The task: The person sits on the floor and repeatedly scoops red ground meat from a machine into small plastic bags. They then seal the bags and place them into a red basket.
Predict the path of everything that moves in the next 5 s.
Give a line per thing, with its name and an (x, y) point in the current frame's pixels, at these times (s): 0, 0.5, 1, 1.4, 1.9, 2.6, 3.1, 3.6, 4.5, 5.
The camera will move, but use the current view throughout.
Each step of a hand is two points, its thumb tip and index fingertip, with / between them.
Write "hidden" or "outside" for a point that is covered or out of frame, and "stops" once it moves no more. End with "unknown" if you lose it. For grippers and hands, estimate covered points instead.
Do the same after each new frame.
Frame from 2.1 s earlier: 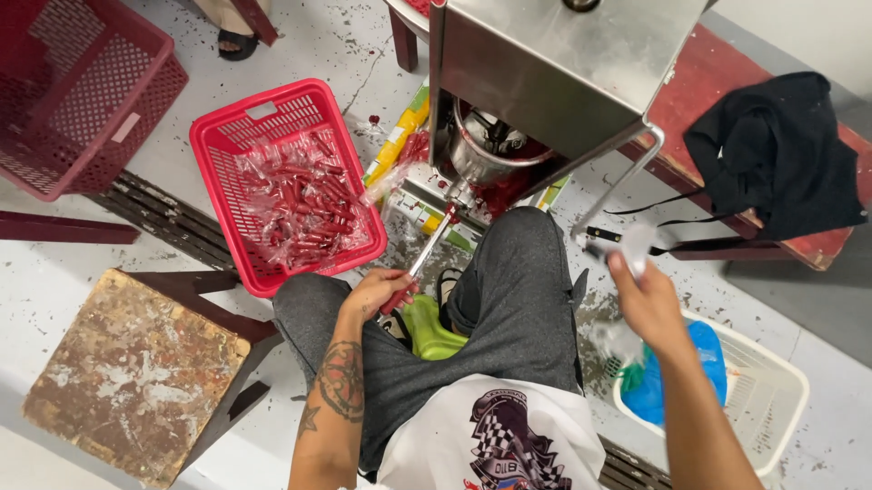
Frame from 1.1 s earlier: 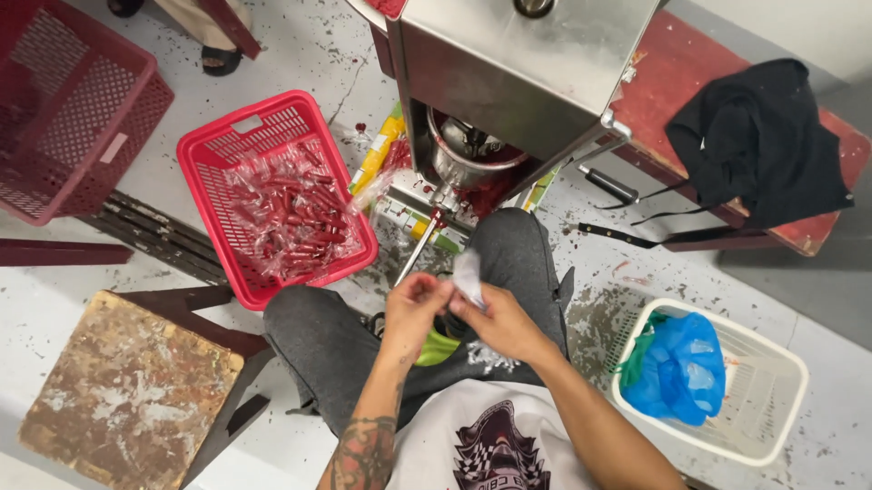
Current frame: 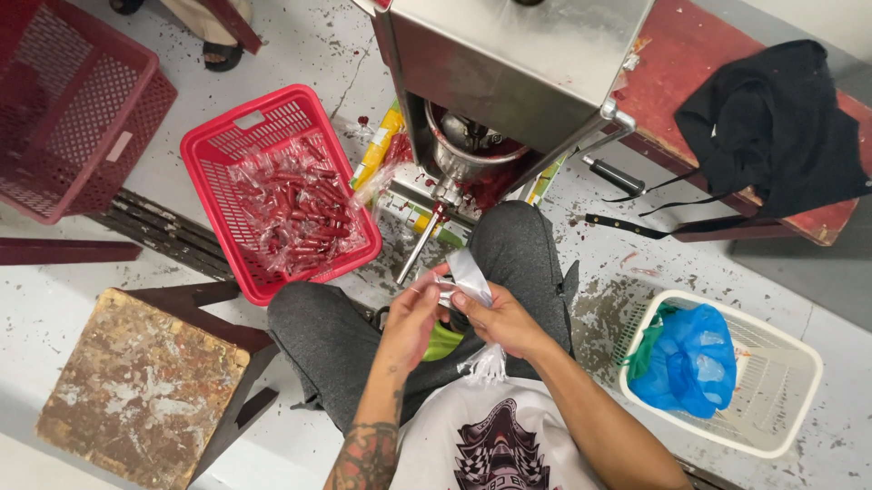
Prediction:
bundle of small clear plastic bags: (476, 294) (532, 267) (534, 263) (575, 251) (630, 211) (730, 338) (788, 305) (855, 268) (468, 287) (487, 284)
metal crank with black grip: (597, 151) (597, 151) (597, 151) (597, 151) (590, 171) (622, 218) (660, 209) (696, 200) (589, 162) (589, 162)
small clear plastic bag: (444, 289) (396, 298) (382, 282) (401, 277) (420, 258) (404, 282) (397, 297) (394, 302) hidden hidden
left hand: (437, 288)/(442, 271) (404, 295)/(392, 285) (376, 291)/(376, 282) (412, 269)/(412, 272) (422, 267)/(413, 255) (412, 266)/(417, 273) (407, 272)/(412, 277) (408, 284)/(413, 279) (464, 287)/(456, 281) (453, 290)/(448, 280)
right hand: (454, 296)/(462, 306) (521, 237)/(509, 256) (526, 237)/(511, 258) (569, 226)/(556, 235) (612, 205)/(617, 209) (699, 318)/(713, 316) unknown

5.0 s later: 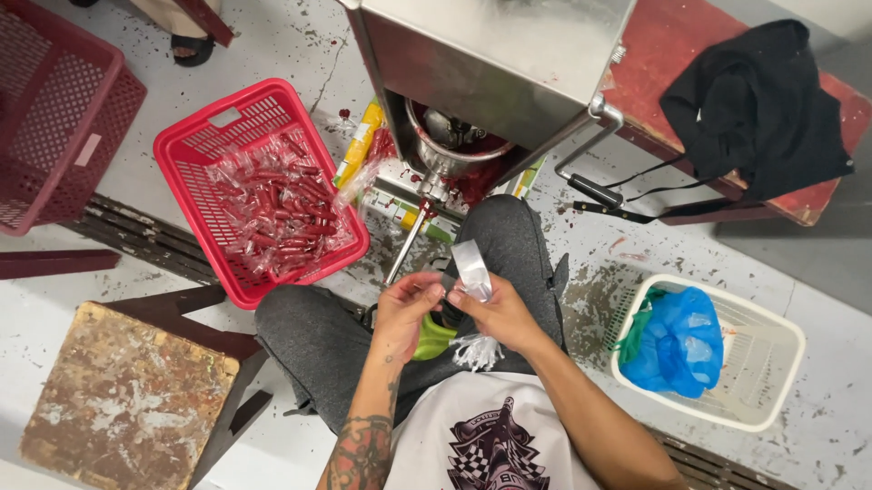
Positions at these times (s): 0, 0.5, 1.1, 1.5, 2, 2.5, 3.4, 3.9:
bundle of small clear plastic bags: (476, 283) (483, 290) (456, 295) (462, 293) (525, 265) (523, 262) stops
small clear plastic bag: (447, 286) (440, 315) (426, 309) (421, 308) (374, 286) (386, 294) (385, 297) (404, 287)
left hand: (442, 290)/(436, 280) (421, 286)/(414, 293) (421, 297)/(415, 298) (421, 298)/(412, 299) (364, 292)/(363, 285) (385, 291)/(389, 286) (381, 284)/(387, 282) (392, 259)/(402, 266)
right hand: (450, 296)/(456, 294) (471, 271)/(470, 286) (426, 312)/(429, 283) (427, 312)/(434, 282) (495, 261)/(497, 258) (493, 262)/(496, 260) stops

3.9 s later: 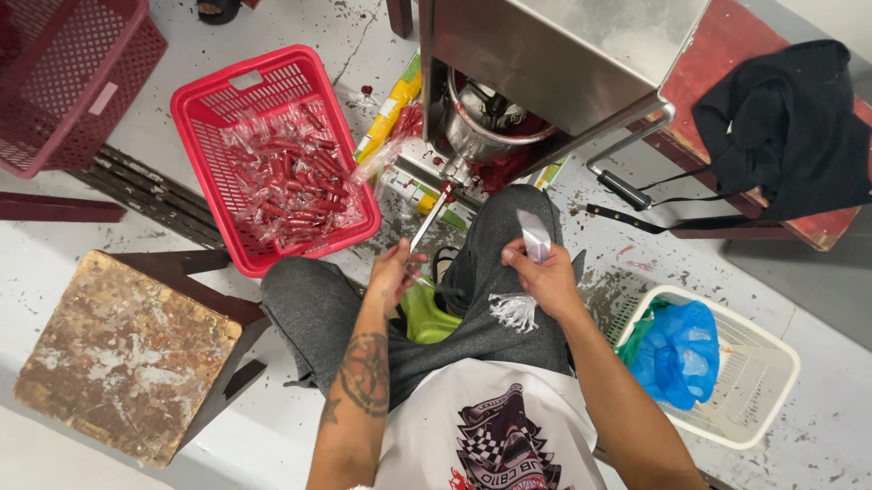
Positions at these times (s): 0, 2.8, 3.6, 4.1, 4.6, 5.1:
bundle of small clear plastic bags: (534, 252) hidden (477, 280) (457, 282) (469, 275) (482, 276)
metal crank with black grip: (612, 151) (742, 202) (604, 174) stops
small clear plastic bag: (413, 268) (387, 283) hidden hidden hidden hidden
small clear plastic bag: hidden hidden hidden hidden (405, 274) (440, 291)
left hand: (404, 238)/(413, 247) (401, 271)/(411, 268) (415, 281)/(412, 251) (441, 277)/(435, 265) (355, 248)/(380, 254) (415, 272)/(412, 275)
right hand: (504, 252)/(507, 250) (821, 308)/(815, 252) (454, 284)/(461, 295) (436, 306)/(438, 301) (445, 284)/(445, 284) (470, 269)/(456, 275)

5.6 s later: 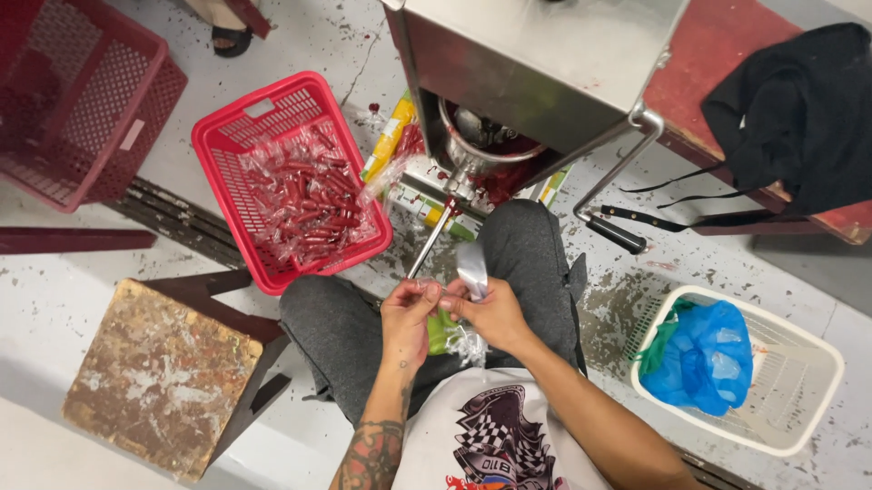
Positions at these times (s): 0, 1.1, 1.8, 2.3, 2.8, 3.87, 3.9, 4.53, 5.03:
bundle of small clear plastic bags: (474, 286) (468, 290) (474, 296) (538, 271) (536, 270) (818, 82) (801, 86) (742, 68) (819, 6)
metal crank with black grip: (604, 181) (604, 181) (604, 181) (604, 181) (604, 181) (774, 18) (767, 12) (683, 72) (709, 41)
small clear plastic bag: (443, 305) (431, 302) (436, 313) (387, 268) (410, 283) (423, 261) (422, 263) (404, 287) (402, 292)
left hand: (435, 284)/(429, 283) (325, 296)/(291, 306) (418, 294)/(415, 299) (382, 286)/(386, 282) (418, 279)/(415, 282) (432, 254)/(431, 265) (433, 249)/(433, 261) (415, 268)/(421, 270) (413, 276)/(418, 271)
right hand: (436, 305)/(445, 291) (438, 311)/(441, 300) (445, 316)/(447, 297) (509, 270)/(508, 271) (510, 263)/(504, 271) outside outside (731, 54)/(742, 66) outside

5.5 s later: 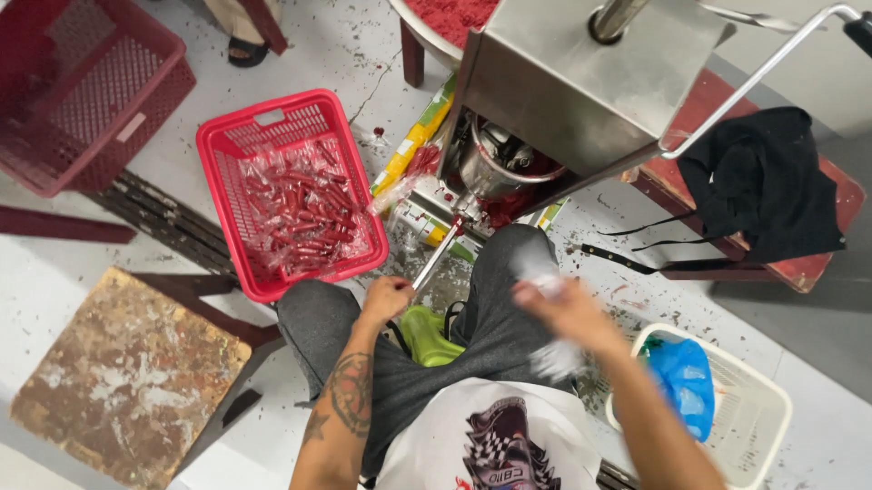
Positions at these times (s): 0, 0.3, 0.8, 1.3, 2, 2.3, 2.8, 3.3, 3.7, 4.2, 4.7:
bundle of small clear plastic bags: (548, 299) (485, 299) (478, 300) (498, 296) (492, 307) (548, 281) (550, 278) (549, 278) (742, 220) (800, 78) (635, 249)
metal crank with black grip: (763, 73) (763, 73) (763, 73) (763, 73) (763, 73) (763, 73) (763, 73) (763, 73) (763, 73) (720, 96) (623, 202)
small clear plastic bag: hidden hidden hidden (461, 286) (459, 306) (406, 319) (394, 305) (408, 298) (436, 251) (423, 266) (408, 298)
left hand: (408, 292)/(413, 289) (410, 269)/(387, 248) (462, 297)/(452, 291) (454, 291)/(455, 278) (449, 292)/(447, 295) (417, 293)/(410, 289) (392, 297)/(385, 291) (417, 300)/(412, 299) (448, 257)/(429, 247) (446, 268)/(423, 249) (425, 276)/(426, 277)
right hand: (526, 291)/(529, 294) (469, 319)/(468, 306) (465, 308)/(469, 308) (477, 299)/(478, 305) (475, 301)/(473, 305) (538, 259)/(525, 272) (539, 259)/(525, 270) (537, 261)/(523, 272) (707, 208)/(689, 210) (780, 78)/(787, 62) (618, 237)/(621, 255)

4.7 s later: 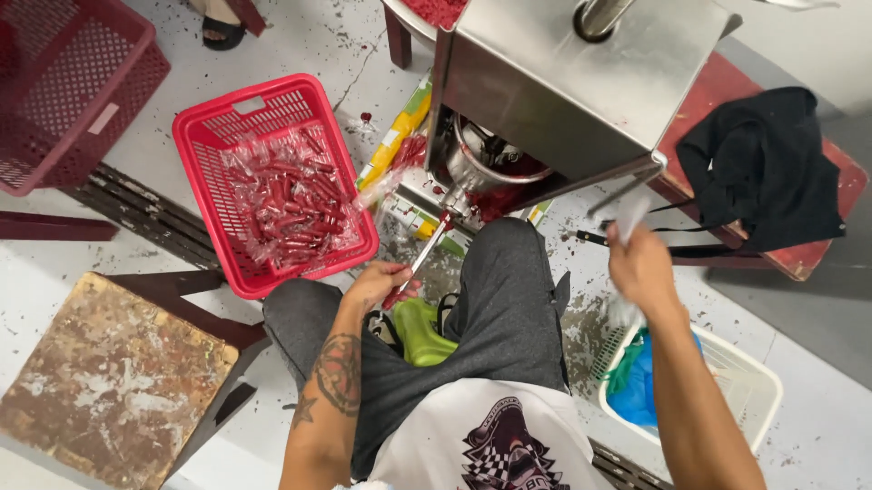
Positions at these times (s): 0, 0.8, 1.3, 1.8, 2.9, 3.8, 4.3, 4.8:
bundle of small clear plastic bags: (628, 242) (632, 239) (477, 308) (461, 300) (480, 300) (522, 270) (680, 176) (609, 266)
metal crank with black grip: (616, 195) (620, 177) (664, 155) (664, 155) (664, 155) (664, 155) (652, 159) (605, 210)
small clear plastic bag: (396, 293) (390, 307) (306, 233) hidden hidden hidden hidden hidden
small clear plastic bag: hidden hidden hidden hidden (453, 314) (390, 290) (424, 255) (411, 270)
left hand: (413, 270)/(416, 271) (404, 291)/(409, 287) (352, 260)/(318, 236) (456, 297)/(444, 285) (436, 296)/(440, 288) (393, 295)/(390, 289) (445, 256)/(409, 234) (433, 256)/(413, 249)
right hand: (610, 230)/(614, 248) (608, 244)/(606, 234) (456, 325)/(458, 317) (454, 325)/(463, 315) (462, 297)/(461, 302) (512, 259)/(500, 265) (665, 186)/(677, 172) (593, 268)/(606, 284)

